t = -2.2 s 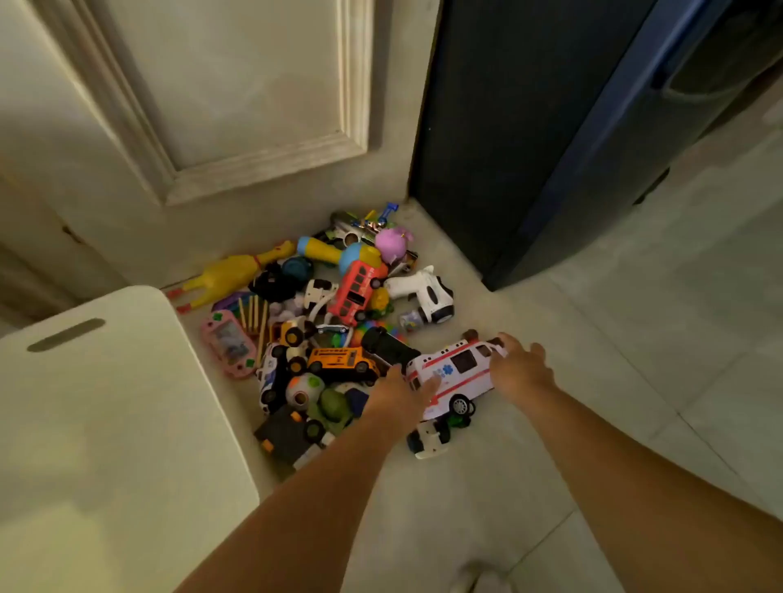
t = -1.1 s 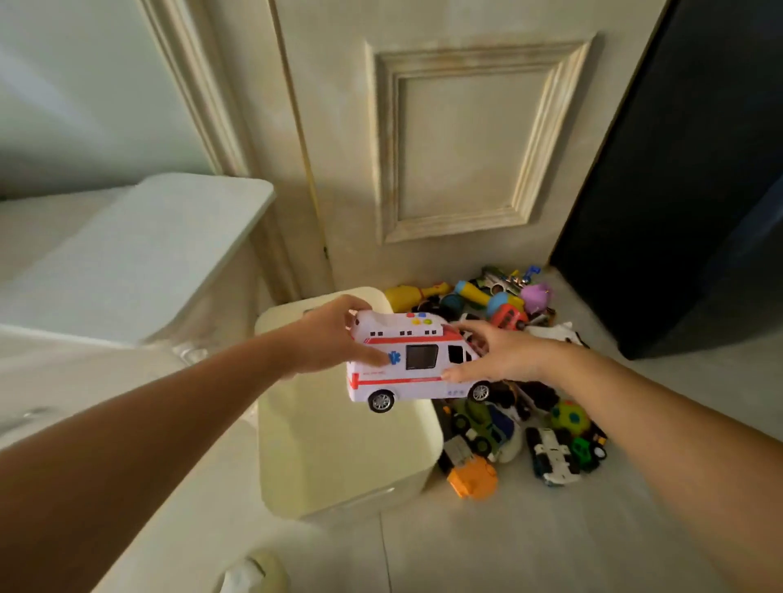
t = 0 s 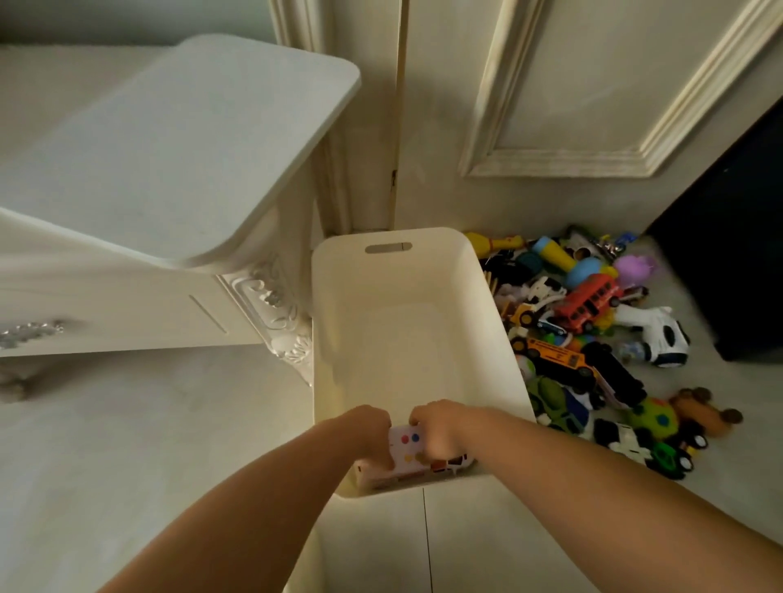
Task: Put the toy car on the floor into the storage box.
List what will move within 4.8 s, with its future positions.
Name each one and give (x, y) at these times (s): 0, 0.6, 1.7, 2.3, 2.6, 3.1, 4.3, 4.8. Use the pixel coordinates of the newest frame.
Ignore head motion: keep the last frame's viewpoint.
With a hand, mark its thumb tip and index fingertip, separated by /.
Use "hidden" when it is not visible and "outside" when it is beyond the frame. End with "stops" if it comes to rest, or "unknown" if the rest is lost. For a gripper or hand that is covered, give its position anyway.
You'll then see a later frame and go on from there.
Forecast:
orange and black toy box truck: (534, 437) (534, 437) (589, 384) (521, 283) (504, 286) (430, 287) (395, 314) (409, 305)
olive green toy military truck: (551, 403) (551, 403) (551, 403) (551, 403) (542, 465) (573, 275) (433, 385) (433, 366)
left hand: (395, 461)/(387, 428) (588, 347)/(600, 333) (581, 332)/(565, 288) (504, 254)/(500, 269) (488, 253)/(486, 268) (420, 254)/(426, 272) (410, 329)/(405, 298) (417, 310)/(418, 284)
right hand: (426, 452)/(417, 426) (592, 334)/(586, 350) (577, 370)/(570, 343) (550, 358)/(550, 366) (543, 473)/(535, 430) (556, 256)/(587, 228) (447, 385)/(437, 335) (441, 390)/(430, 346)

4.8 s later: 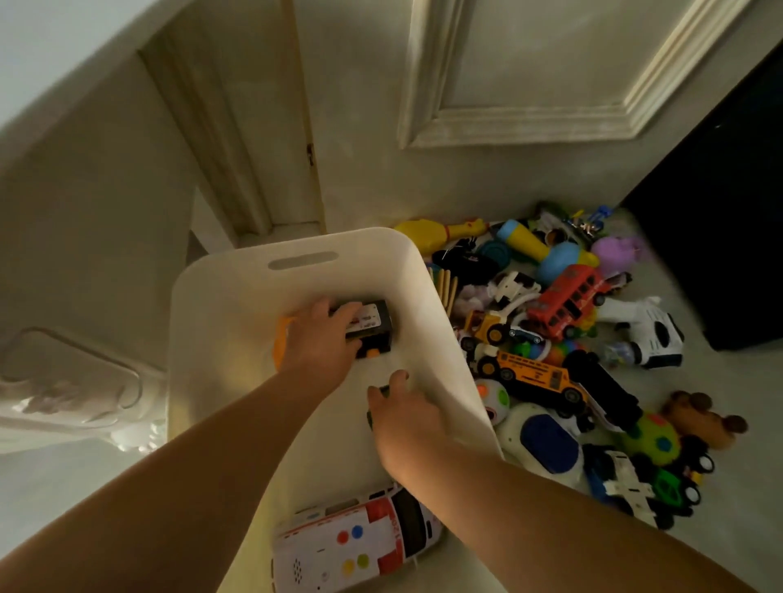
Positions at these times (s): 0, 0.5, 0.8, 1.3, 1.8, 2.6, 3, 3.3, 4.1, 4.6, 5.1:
olive green toy military truck: (382, 406) (403, 431) stops
yellow toy school bus: (530, 375) (530, 375) (527, 376) (608, 330) (563, 311) (357, 395) (340, 432) (352, 439) (356, 427) stops
small white toy ambulance: (602, 389) (602, 389) (602, 389) (602, 389) (586, 373) (553, 305) (387, 349) (386, 345) (310, 451) (314, 460) (321, 454)
left hand: (355, 336)/(355, 298) (470, 273)/(487, 246) (541, 334)/(566, 314) (635, 346)/(583, 306) (591, 298)/(573, 315) (398, 398)/(385, 394) (370, 419)/(328, 415) (367, 425)/(348, 433) (310, 395)/(303, 404) (308, 449)/(306, 426) (353, 320)/(359, 290)
right hand: (392, 446)/(376, 383) (546, 304)/(534, 283) (552, 413)/(551, 362) (647, 317)/(629, 299) (578, 393)/(596, 356) (585, 297)/(519, 274) (401, 325)/(355, 334) (371, 333)/(362, 328) (300, 434)/(300, 430) (396, 352)/(376, 330) (581, 312)/(563, 299)

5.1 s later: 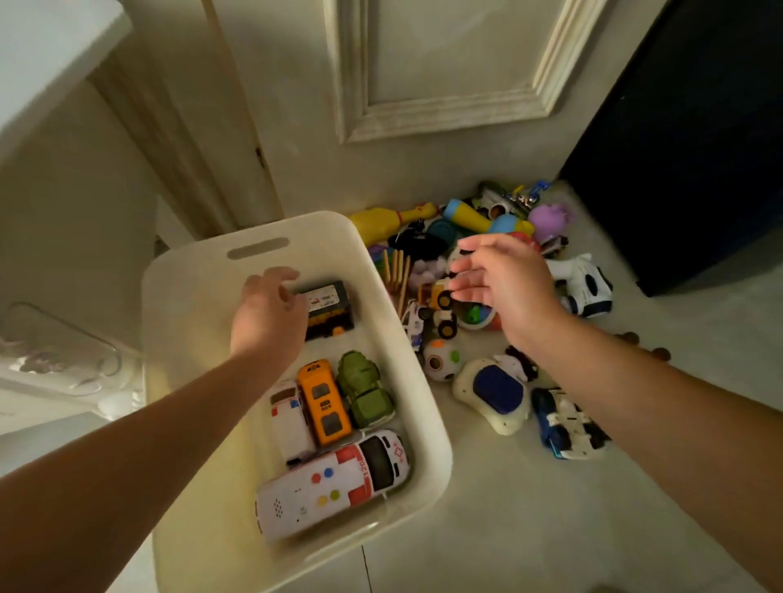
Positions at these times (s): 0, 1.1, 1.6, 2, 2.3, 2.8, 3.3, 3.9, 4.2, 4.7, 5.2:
blue and white toy dump truck: (566, 423) (557, 407) (553, 355) (545, 306) (425, 269) (248, 348) (255, 396) (251, 415) (265, 405) (258, 417) (253, 377)
bright green and black toy truck: (666, 386) (666, 386) (618, 420) (627, 396) (559, 343) (281, 336) (291, 354) (305, 345) (306, 346) (306, 347) (314, 342)
left hand: (302, 290)/(306, 265) (529, 434)/(566, 334) (552, 377)/(534, 331) (547, 327)/(524, 290) (430, 285)/(417, 270) (264, 366)/(226, 351) (263, 395)/(244, 384) (270, 418)/(261, 365) (266, 444)/(270, 382) (255, 448)/(258, 378) (250, 356)/(241, 326)
right hand: (488, 261)/(470, 251) (564, 392)/(551, 367) (595, 374)/(603, 371) (603, 388)/(600, 372) (545, 320)/(526, 303) (314, 361)/(291, 296) (320, 357)/(289, 322) (342, 347)/(326, 330) (350, 355)/(325, 328) (345, 356)/(324, 328) (353, 345)/(343, 328)

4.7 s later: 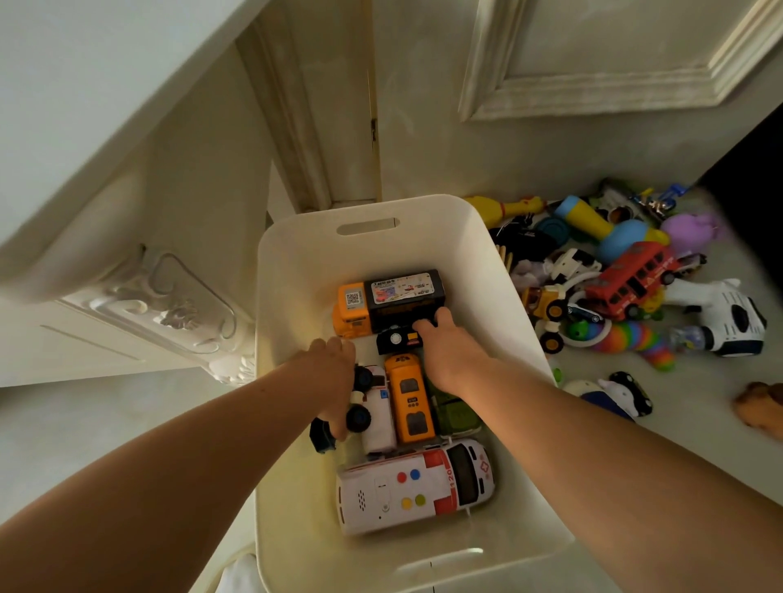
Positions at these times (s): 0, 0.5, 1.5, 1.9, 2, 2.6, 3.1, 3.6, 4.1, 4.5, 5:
small white toy ambulance: (377, 410) (377, 410) (377, 410) (377, 410) (377, 410) (377, 410) (373, 388) (369, 367) (373, 395) (377, 402) (383, 409)
blue and white toy dump truck: (344, 401) (343, 359) (333, 382) (337, 414) (333, 417) (339, 428) (331, 414) (338, 418) (333, 428) (337, 428) (341, 412)
left hand: (339, 433)/(345, 360) (342, 337)/(335, 305) (342, 343)/(332, 341) (341, 370)/(336, 372) (345, 372)/(333, 374) (354, 421)/(339, 393) (346, 401)/(331, 370) (343, 415)/(327, 386) (339, 422)/(341, 374) (360, 408)/(344, 376) (354, 386)/(345, 361)
right hand: (437, 353)/(416, 319) (446, 343)/(436, 323) (431, 349)/(411, 311) (428, 353)/(409, 310) (427, 353)/(407, 308) (408, 351)/(396, 316) (360, 458)/(345, 384) (377, 430)/(366, 370) (366, 434)/(357, 376) (369, 415)/(364, 378) (391, 371)/(366, 336)

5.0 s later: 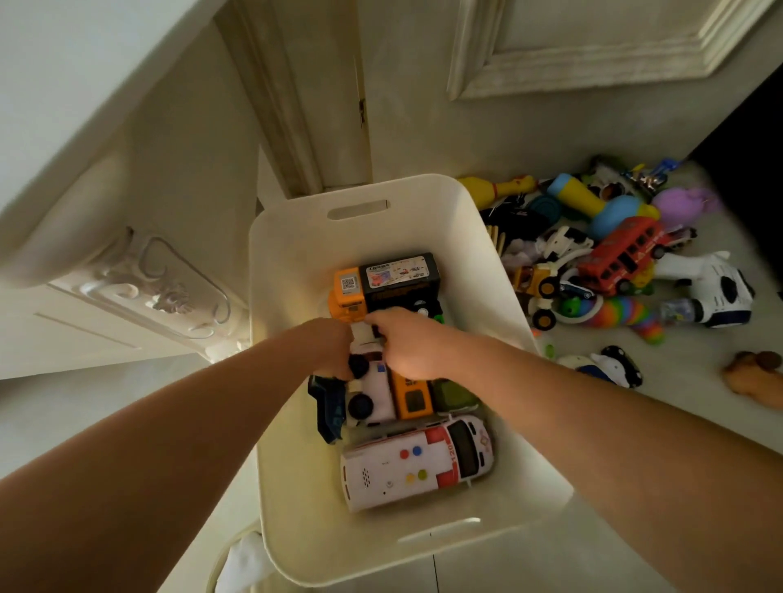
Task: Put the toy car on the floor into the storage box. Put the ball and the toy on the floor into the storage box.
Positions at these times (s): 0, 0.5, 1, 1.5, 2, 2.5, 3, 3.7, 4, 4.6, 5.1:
yellow ball with colored spots: hidden outside outside outside (660, 390) (600, 226) (543, 196) (304, 237) (311, 259) (387, 348) (485, 427)
red double-decker toy bus: (623, 254) (623, 254) (623, 254) (623, 254) (623, 254) (625, 251) (608, 212) (360, 322) (345, 335) (350, 328) (354, 334)
left hand: (351, 368)/(342, 345) (591, 283)/(609, 273) (619, 376)/(624, 354) (702, 459)/(696, 423) (684, 418)/(667, 366) (638, 239)/(602, 187) (580, 208)/(550, 157) (338, 250)/(293, 198) (343, 272)/(307, 219) (360, 337)/(348, 246) (353, 333)/(362, 296)
right hand: (386, 352)/(361, 318) (641, 259)/(610, 253) (689, 447)/(681, 437) outside/(767, 537) (653, 354)/(607, 372) (599, 274)/(614, 241) (616, 209)/(634, 204) (339, 322)/(338, 303) (349, 344)/(343, 312) (367, 353)/(372, 324) (479, 455)/(459, 412)

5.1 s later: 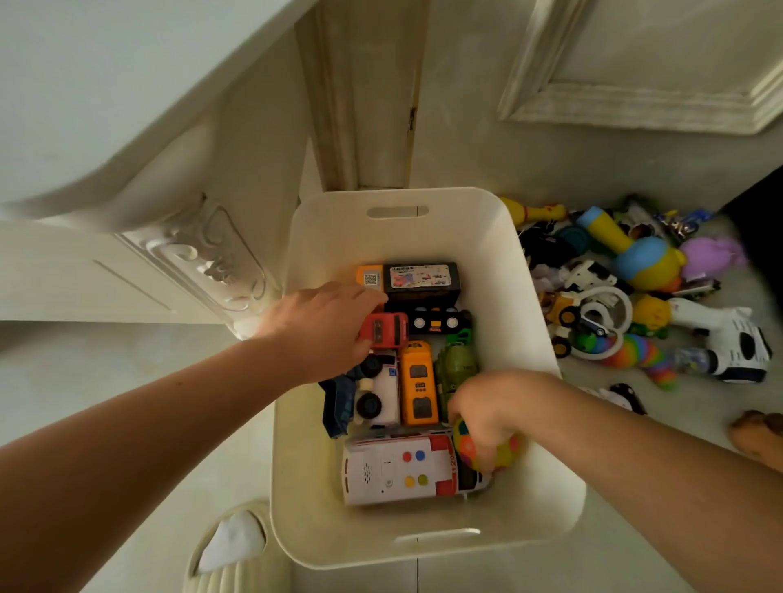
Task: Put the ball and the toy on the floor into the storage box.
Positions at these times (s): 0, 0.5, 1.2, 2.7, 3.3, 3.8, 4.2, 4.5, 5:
yellow ball with colored spots: (488, 443) (485, 455) (339, 287) stops
yellow and white toy construction truck: (562, 320) (562, 320) (562, 320) (474, 260) (399, 353) (406, 373) (422, 370) stops
white toy police car: hidden hidden hidden (526, 341) (550, 291) (484, 343) (469, 385) (479, 420) (482, 441)
left hand: (377, 329)/(390, 294) (395, 497)/(415, 440) (421, 393)/(422, 382) (545, 270)/(521, 212) (439, 348)/(404, 316) (420, 366)/(388, 343) (414, 358)/(406, 322) (418, 365)/(419, 322) (428, 366)/(423, 332)
right hand: (482, 468)/(464, 424) (482, 467)/(474, 432) (401, 269)/(391, 246) (532, 307)/(539, 291) (530, 281)/(552, 235) (445, 338)/(470, 279) (458, 361)/(460, 317) (465, 376)/(462, 331) (469, 415)/(460, 367)

